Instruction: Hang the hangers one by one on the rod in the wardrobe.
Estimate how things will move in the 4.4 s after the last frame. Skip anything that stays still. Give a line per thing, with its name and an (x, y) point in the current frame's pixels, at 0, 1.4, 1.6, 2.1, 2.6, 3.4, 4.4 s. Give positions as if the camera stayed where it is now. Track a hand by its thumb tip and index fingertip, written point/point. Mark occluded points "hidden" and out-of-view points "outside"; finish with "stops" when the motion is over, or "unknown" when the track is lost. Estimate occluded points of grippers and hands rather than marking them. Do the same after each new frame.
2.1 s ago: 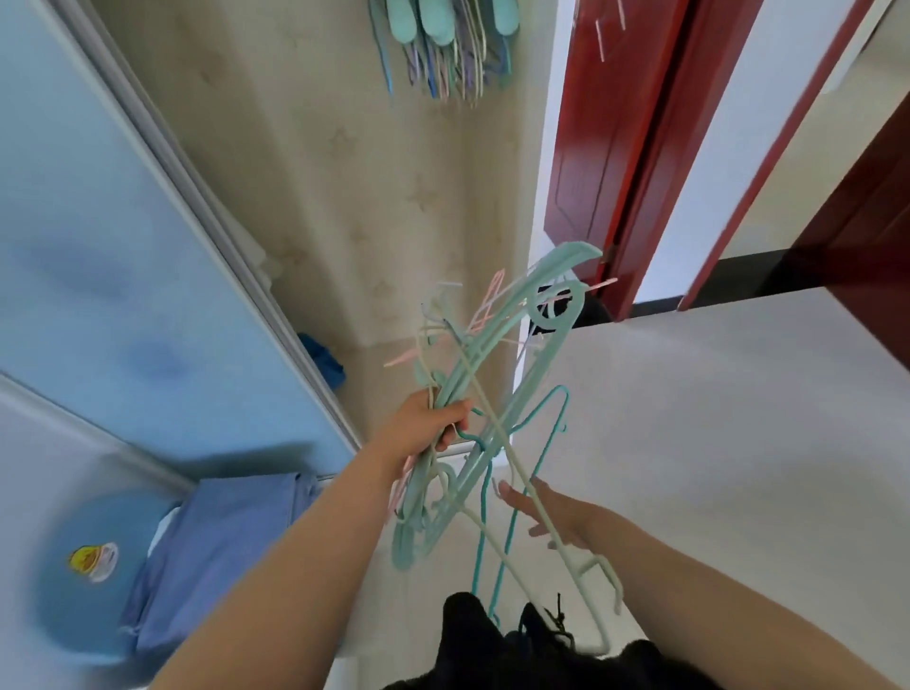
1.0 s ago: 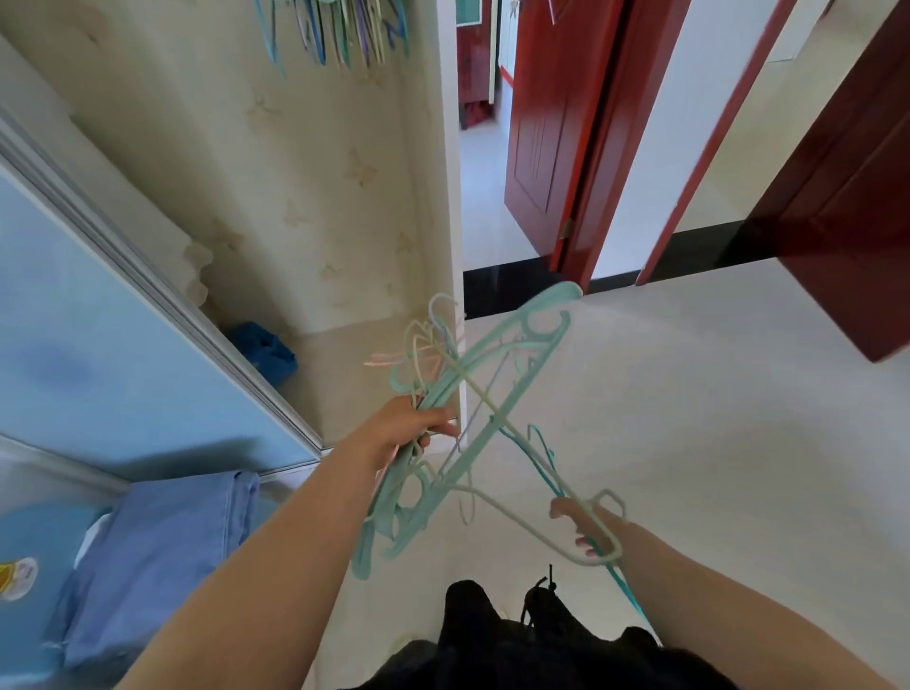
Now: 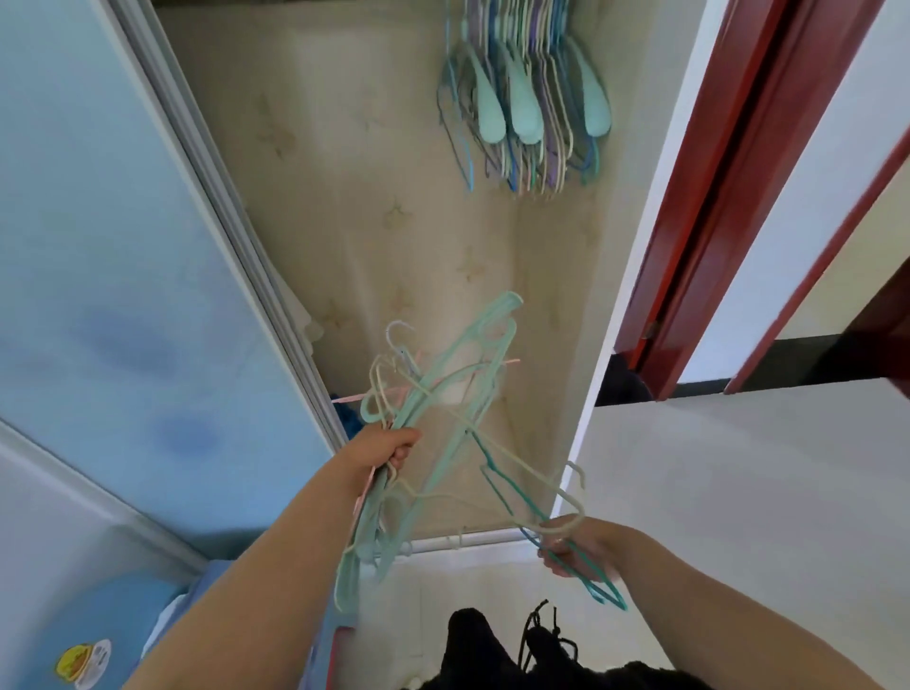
bunch of assorted hangers: (419, 424) (374, 309) (369, 305) (373, 305) (358, 271) (358, 240) (352, 244)
dark teal hanger: (540, 526) (462, 358) (494, 384) (435, 276) (341, 134) (344, 19) (333, 22)
pale green thin hanger: (481, 458) (426, 322) (419, 314) (417, 282) (380, 209) (369, 168) (381, 187)
left hand: (417, 436)/(406, 441) (378, 300)/(359, 314) (371, 297)/(354, 310) (368, 284)/(364, 307) (345, 243)/(342, 272) (335, 200)/(343, 229) (332, 207)/(345, 240)
right hand: (542, 551)/(543, 541) (494, 357)/(519, 394) (514, 381)/(552, 408) (476, 305)/(479, 291) (422, 141)/(421, 164) (415, 56)/(411, 82) (425, 38)/(421, 113)

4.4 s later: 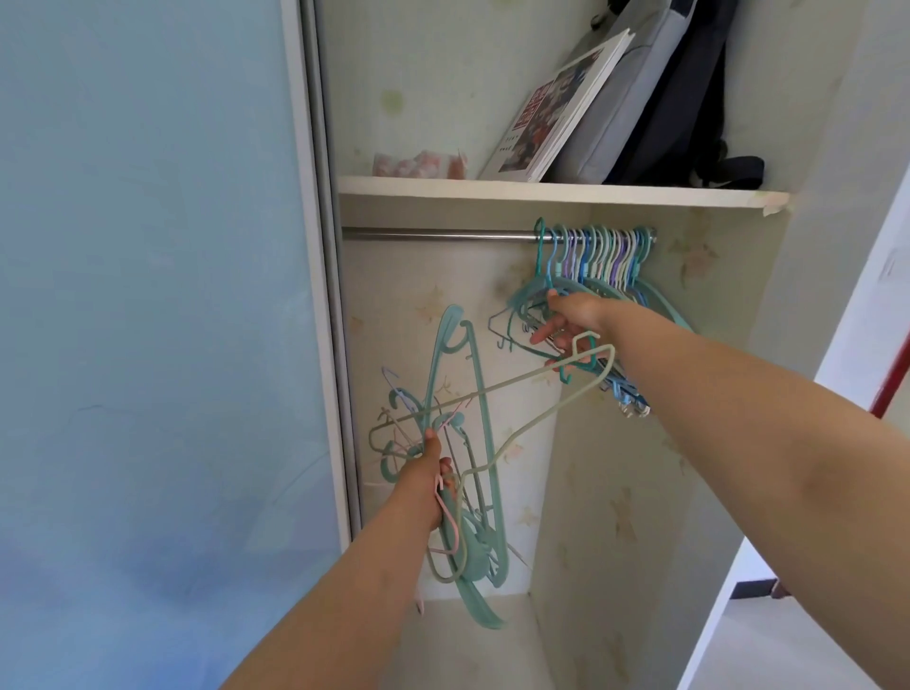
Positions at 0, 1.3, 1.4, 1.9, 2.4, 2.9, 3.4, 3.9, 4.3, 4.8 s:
bunch of assorted hangers: (455, 467) (454, 465) (454, 466) (457, 476) (471, 476) (466, 484) (452, 493) (467, 505) (476, 514) (492, 520)
dark teal hanger: (543, 316) (541, 308) (535, 310) (517, 328) (517, 328) (494, 326) (548, 320) (551, 332) stops
pale green thin hanger: (491, 410) (490, 407) (489, 409) (508, 439) (522, 447) (522, 453) (510, 461) (532, 465) (552, 444) (543, 413)
left hand: (435, 424)/(449, 462) (447, 432)/(448, 457) (448, 434)/(448, 457) (454, 443)/(449, 469) (469, 442)/(465, 473) (466, 448)/(461, 478) (444, 451)/(450, 481) (430, 444)/(462, 491) (453, 466)/(475, 500) (483, 479)/(489, 501)
right hand: (548, 292)/(537, 348) (543, 317)/(543, 330) (550, 310)/(544, 325) (568, 352)/(592, 355) (494, 354)/(525, 370) (537, 377)/(516, 343) (509, 390)/(540, 341) (595, 474)/(562, 430) (638, 444)/(604, 435) (566, 424)/(580, 473)

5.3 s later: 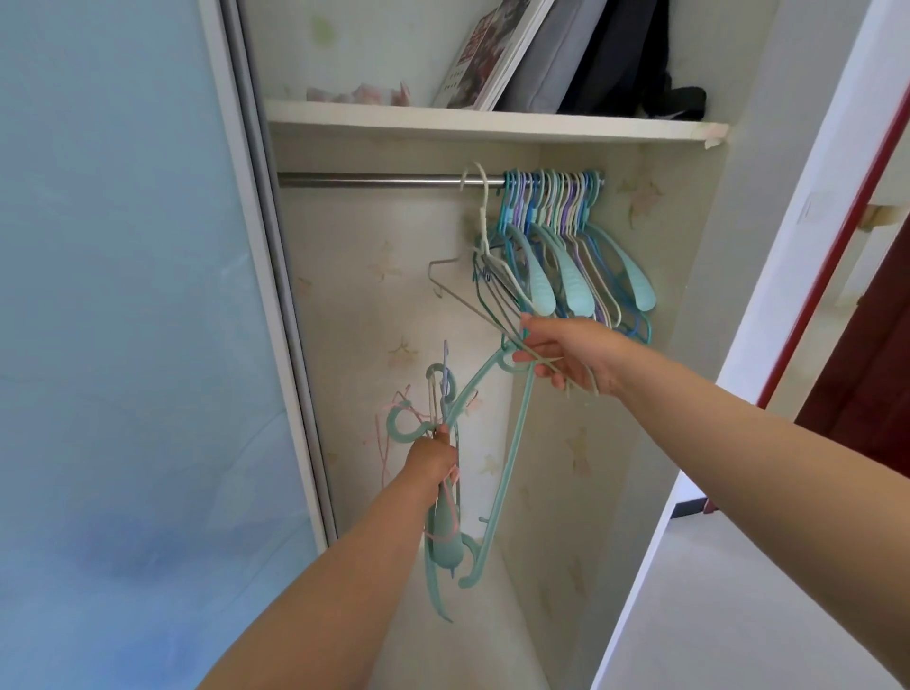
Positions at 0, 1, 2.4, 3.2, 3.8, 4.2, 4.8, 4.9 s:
bunch of assorted hangers: (455, 458) (416, 459) (427, 533) (470, 601) (441, 615) (440, 601) (461, 625) (462, 627)
pale green thin hanger: (498, 296) (509, 275) (500, 289) stops
light pink wire hanger: hidden hidden hidden (513, 470) (523, 493) (542, 484) (579, 497) (590, 492)
left hand: (447, 428)/(455, 449) (400, 433)/(414, 459) (412, 527)/(390, 561) (445, 574)/(424, 582) (416, 594)/(406, 599) (409, 582)/(394, 584) (433, 593)/(428, 584) (428, 599)/(426, 590)
right hand: (517, 322)/(521, 347) (513, 262)/(517, 280) (535, 479)/(544, 480) (482, 433)/(494, 384) (544, 410)/(532, 425) (591, 401)/(577, 413) (617, 402)/(608, 413) (639, 405)/(633, 409)

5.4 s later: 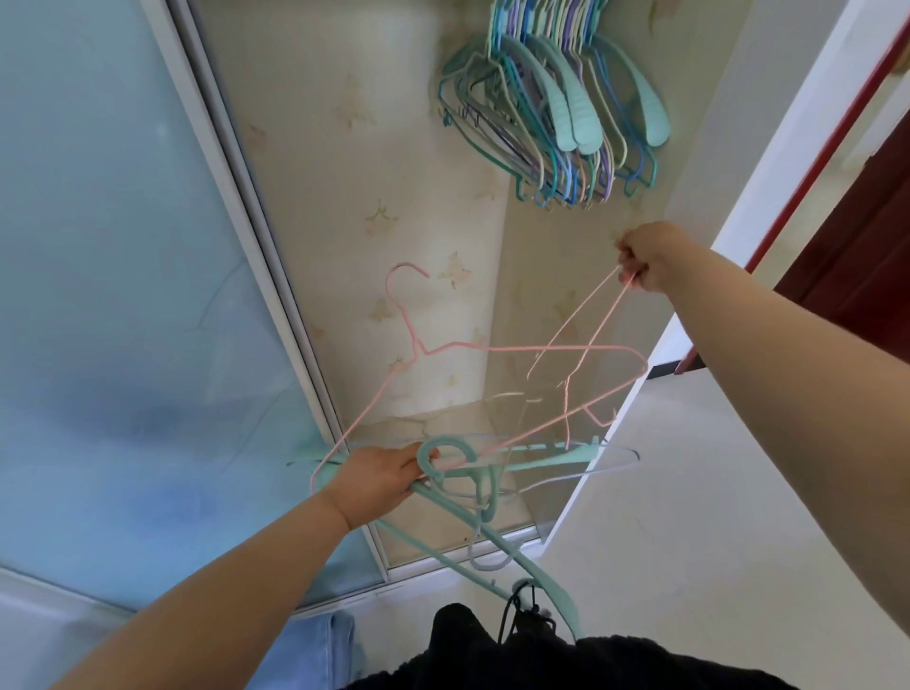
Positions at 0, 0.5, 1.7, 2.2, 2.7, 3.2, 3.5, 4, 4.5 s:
bunch of assorted hangers: (458, 491) (449, 489) (427, 528) (427, 560) (423, 600) (439, 583) (469, 559) (501, 511) (452, 473)
light pink wire hanger: (576, 341) (549, 368) (582, 358) (603, 454) (618, 519) (642, 549) (661, 558) (589, 440) (574, 414)
cream wire hanger: (491, 420) (435, 410) (448, 470) hidden hidden hidden hidden hidden hidden
left hand: (426, 470)/(434, 452) (406, 469)/(420, 453) (370, 544)/(411, 523) (406, 545)/(409, 535) (401, 582)/(399, 577) (413, 560)/(415, 560) (444, 549)/(445, 541) (465, 513)/(469, 514) (419, 462)/(420, 461)
right hand: (628, 243)/(620, 244) (570, 317)/(587, 297) (592, 383)/(586, 391) (618, 455)/(620, 419) (626, 538)/(607, 530) (640, 541)/(637, 538) (637, 532)/(630, 533) (610, 411)/(600, 414) (593, 369)/(578, 368)

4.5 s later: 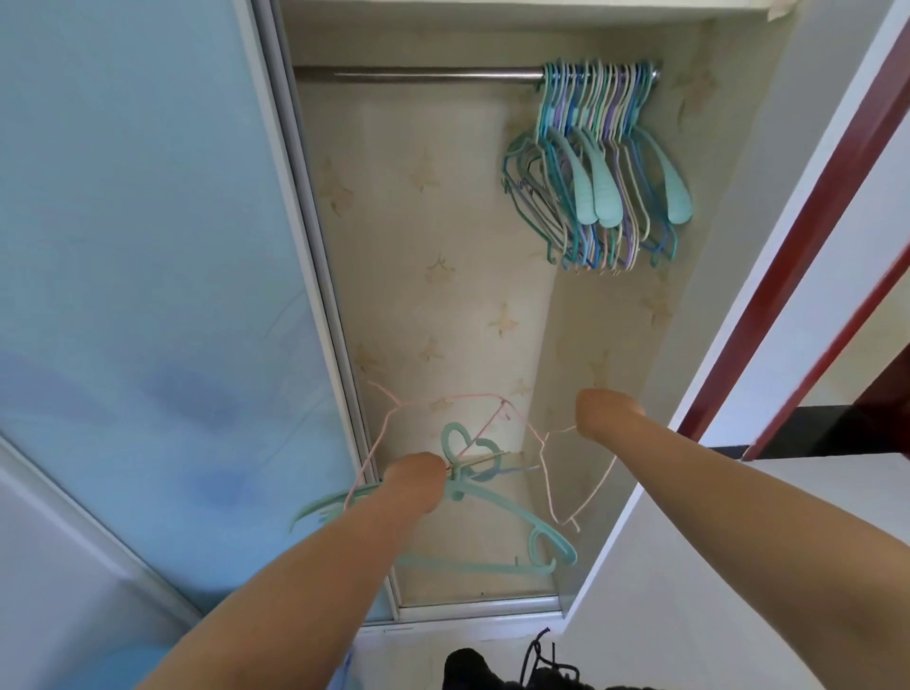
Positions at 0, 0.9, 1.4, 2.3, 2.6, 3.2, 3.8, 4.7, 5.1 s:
bunch of assorted hangers: (455, 501) (455, 449) (450, 432) (482, 471) (501, 480) (521, 525) (527, 520) (511, 559) (493, 560)
light pink wire hanger: (576, 462) (476, 200) (532, 189) (539, 194) stops
cream wire hanger: hidden hidden hidden (519, 494) (556, 534) (573, 492) (583, 471) (567, 477) (613, 500)
left hand: (426, 485)/(428, 484) (413, 437)/(416, 437) (420, 410)/(420, 407) (454, 480)/(445, 481) (465, 497)/(471, 496) (490, 511)/(498, 508) (496, 465)/(493, 500) (503, 504)/(475, 524) (489, 517)/(458, 522)
right hand: (600, 422)/(589, 420) (528, 224)/(523, 210) (559, 214)/(565, 206) (613, 420)/(608, 416) (613, 376)/(619, 374) (525, 410)/(504, 411) (550, 402)/(521, 425) (538, 421)/(543, 433) (559, 397)/(564, 425)

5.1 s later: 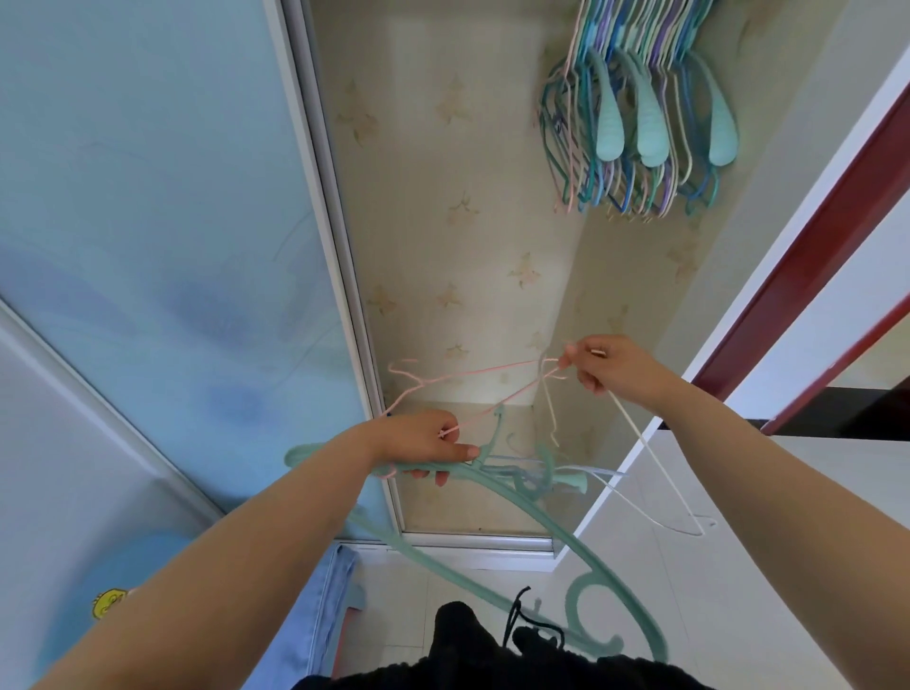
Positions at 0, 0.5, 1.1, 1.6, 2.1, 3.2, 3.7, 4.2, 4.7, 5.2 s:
bunch of assorted hangers: (481, 491) (485, 474) (432, 436) (446, 432) (434, 406) (434, 353) (417, 301) (433, 285) (462, 318) (445, 351)
cream wire hanger: (604, 448) (623, 479) (652, 549) (578, 497) (554, 554) (530, 270) (538, 120) (549, 135) stops
left hand: (481, 452)/(451, 454) (468, 468)/(448, 467) (451, 462)/(444, 462) (464, 451)/(463, 451) (450, 421)/(452, 418) (425, 324)/(435, 350) (406, 268)/(414, 290) (430, 270)/(429, 278) (459, 285)/(466, 300) (436, 318)/(448, 352)
right hand: (563, 343)/(565, 372) (638, 365)/(642, 371) (641, 405)/(646, 416) (611, 351)/(627, 344) (556, 541)/(593, 489) (546, 284)/(541, 340) (543, 86)/(531, 130) (524, 192)/(567, 200) (528, 268)/(508, 201) (520, 269)/(555, 272)

